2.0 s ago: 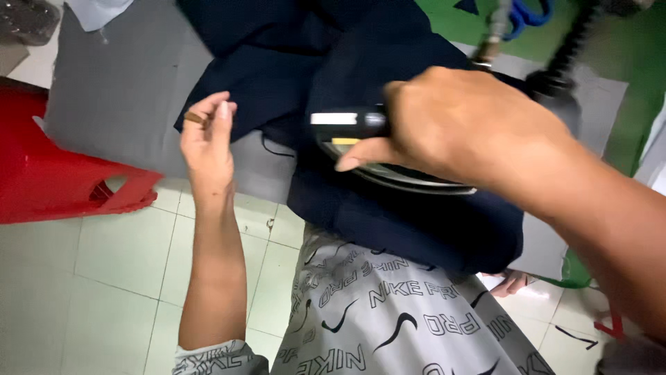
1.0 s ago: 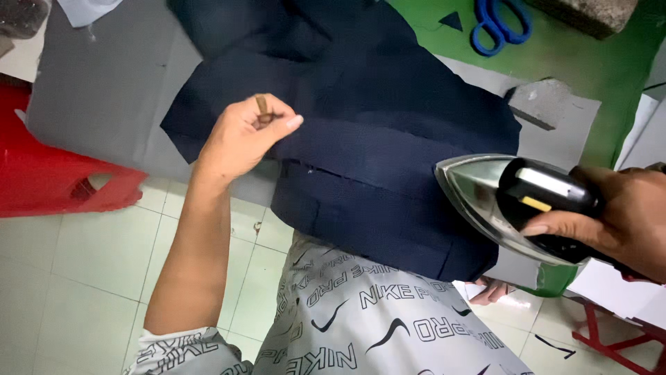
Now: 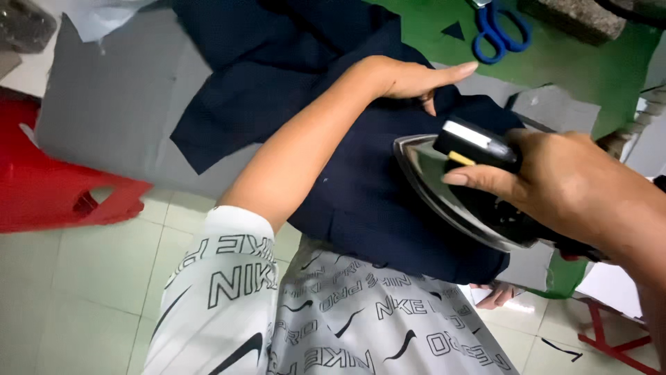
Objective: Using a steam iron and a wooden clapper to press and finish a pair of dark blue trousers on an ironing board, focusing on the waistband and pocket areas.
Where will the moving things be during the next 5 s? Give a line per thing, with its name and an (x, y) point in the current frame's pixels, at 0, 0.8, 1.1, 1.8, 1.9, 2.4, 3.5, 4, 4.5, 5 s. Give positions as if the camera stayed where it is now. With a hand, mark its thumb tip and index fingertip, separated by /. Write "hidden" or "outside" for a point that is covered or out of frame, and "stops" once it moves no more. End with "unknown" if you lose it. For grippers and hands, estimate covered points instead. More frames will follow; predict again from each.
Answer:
steam iron: (484, 187) (381, 160) (429, 182) (542, 213) (541, 213) (523, 204) (390, 176) (473, 182) (522, 195) (596, 210)
dark blue pressing cloth strip: (369, 161) (294, 149) (320, 151) (455, 248) (451, 239) (350, 182) (409, 177) stops
left hand: (472, 69)/(452, 96) (268, 117)/(299, 121) (290, 141)/(284, 142) (464, 365)/(457, 339) (445, 345)/(438, 322) (264, 173)/(255, 172) (448, 342)/(453, 318) (298, 156)/(300, 144) (328, 164)/(332, 149) (341, 167)/(347, 152)
right hand: (452, 179)/(515, 182) (323, 177)/(402, 156) (379, 203)/(451, 182) (533, 237)/(560, 206) (531, 239)/(561, 208) (515, 227)/(555, 192) (353, 211)/(415, 173) (457, 199)/(523, 181) (520, 203)/(570, 195) (603, 193)/(623, 198)

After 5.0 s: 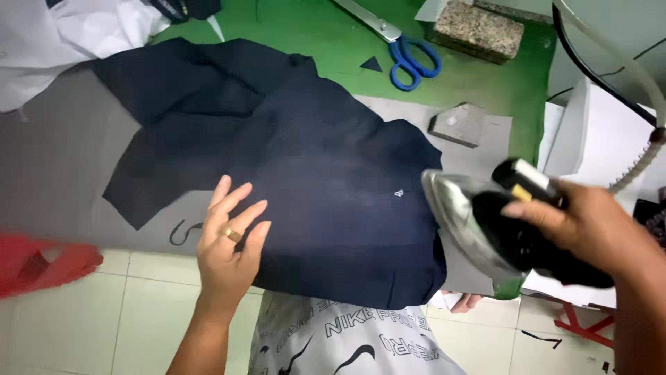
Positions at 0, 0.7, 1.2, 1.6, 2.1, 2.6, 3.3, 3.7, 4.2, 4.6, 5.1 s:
steam iron: (510, 224) (492, 83) stops
dark blue pressing cloth strip: (338, 219) (338, 219) (338, 219) (338, 219) (338, 219) (338, 219) (338, 219) (338, 219) (295, 232) (383, 299) (264, 206)
wooden clapper block: hidden hidden hidden hidden (320, 81) (346, 61) (364, 212) (288, 224) (372, 226) (447, 243) (348, 215)
left hand: (261, 220)/(265, 205) (241, 243)/(240, 227) (293, 225)/(276, 192) (273, 202)/(259, 171) (312, 187)/(302, 151) (303, 181)/(290, 147) (284, 205)/(289, 175) (233, 178)/(241, 166) (258, 219)/(255, 219) (363, 371)/outside (237, 179)/(236, 161)
right hand: (508, 211)/(529, 211) (517, 29)/(519, 50) (371, 120)/(357, 98) (328, 112)/(313, 102) (321, 90)/(316, 82) (374, 102)/(360, 47) (392, 245)/(376, 215) (318, 249)/(299, 222) (376, 262)/(366, 224) (429, 261)/(419, 246) (331, 240)/(320, 215)

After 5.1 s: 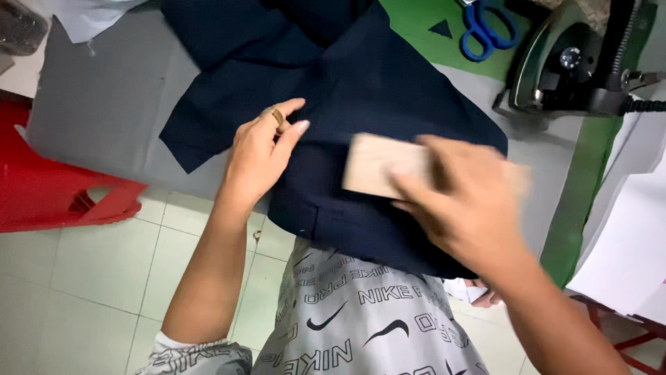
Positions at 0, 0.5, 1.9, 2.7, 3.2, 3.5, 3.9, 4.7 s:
dark blue trousers: (369, 109) (369, 109) (383, 126) (392, 97) (371, 95) (386, 111) (374, 104) (374, 104)
dark blue pressing cloth strip: (328, 156) (367, 176) (221, 122) (221, 122) (221, 122) (221, 122) (252, 178) (367, 289)
wooden clapper block: (421, 170) (466, 177) hidden hidden hidden (530, 211) stops
left hand: (303, 125)/(302, 108) (362, 194)/(355, 182) (318, 88)/(287, 103) (274, 174)/(283, 127) (243, 129)/(239, 106) (259, 177)/(280, 152) (239, 201)/(213, 159) (276, 255)/(272, 227)
right hand: (396, 196)/(391, 168) (429, 204)/(430, 175) (513, 140)/(510, 147) (484, 253)/(510, 187) (495, 208)/(502, 165) (479, 249)/(503, 189) (465, 215)/(496, 158) (447, 309)/(479, 302)

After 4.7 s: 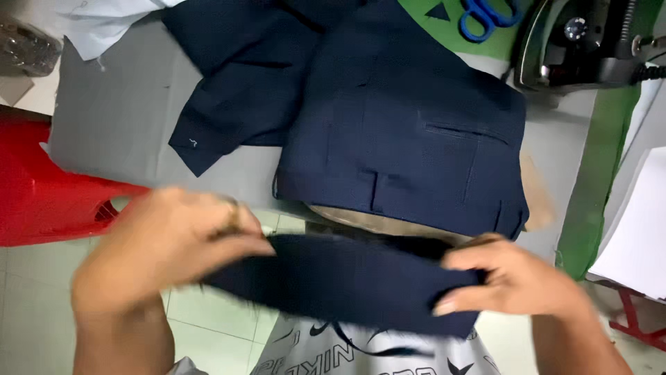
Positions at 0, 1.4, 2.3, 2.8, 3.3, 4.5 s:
steam iron: (583, 40) (546, 110) (396, 185) (437, 203) (488, 217) (422, 208)
dark blue pressing cloth strip: (349, 283) (271, 177) (271, 177) (271, 177) (271, 177) (284, 173)
left hand: (265, 254)/(261, 226) (375, 260)/(364, 189) (251, 176)/(257, 178) (236, 138)/(244, 129) (269, 142)/(280, 132) (267, 154)/(259, 155)
right hand: (440, 301)/(474, 293) (546, 118)/(534, 105) (327, 175)/(392, 166) (380, 205)/(430, 192) (444, 209)/(497, 203) (376, 175)/(428, 204)

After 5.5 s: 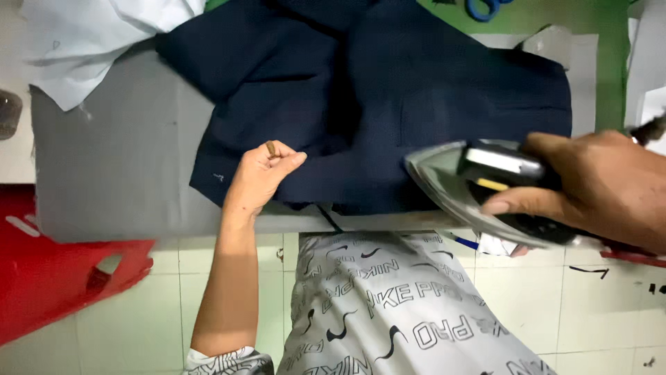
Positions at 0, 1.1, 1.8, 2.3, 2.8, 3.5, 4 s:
steam iron: (505, 193) (599, 178) (594, 182) (554, 165) (560, 184) outside outside
dark blue pressing cloth strip: (354, 182) (473, 234) (387, 187) (350, 175) (327, 185) (411, 218) hidden
left hand: (302, 157)/(296, 163) (425, 319)/(425, 304) (338, 231)/(332, 220) (292, 173)/(284, 174) (295, 192)/(291, 193) (374, 267)/(378, 247) unknown
right hand: (488, 210)/(529, 180) (557, 229)/(584, 191) (565, 208)/(592, 169) (483, 186)/(527, 162) (462, 230)/(499, 192) outside outside

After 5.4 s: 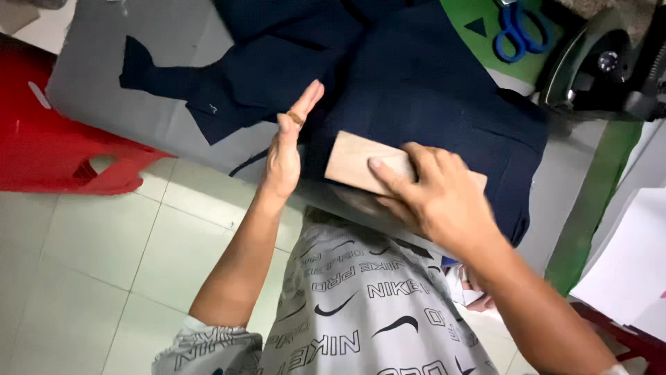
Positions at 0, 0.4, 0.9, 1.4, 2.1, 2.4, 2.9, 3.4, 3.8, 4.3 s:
dark blue trousers: (406, 94) (406, 94) (406, 94) (406, 94) (406, 94) (406, 94) (406, 94) (419, 103) (405, 78) (412, 103)
wooden clapper block: (401, 172) (390, 131) (552, 190) (570, 194) stops
left hand: (285, 121)/(319, 88) (274, 151)/(291, 128) (294, 167)/(298, 147) (308, 115)/(313, 115) (374, 150)/(379, 141) (371, 139)/(372, 144) (285, 118)/(297, 144) (286, 99)/(311, 100) outside (315, 87)/(301, 85)
right hand: (395, 197)/(400, 158) (377, 170)/(378, 131) (533, 201)/(560, 181) (524, 156)/(534, 147) (451, 311)/(459, 313) (442, 277)/(438, 273) (506, 177)/(535, 163) (528, 175)/(529, 184) (539, 166)/(537, 185) (535, 192)/(532, 203)

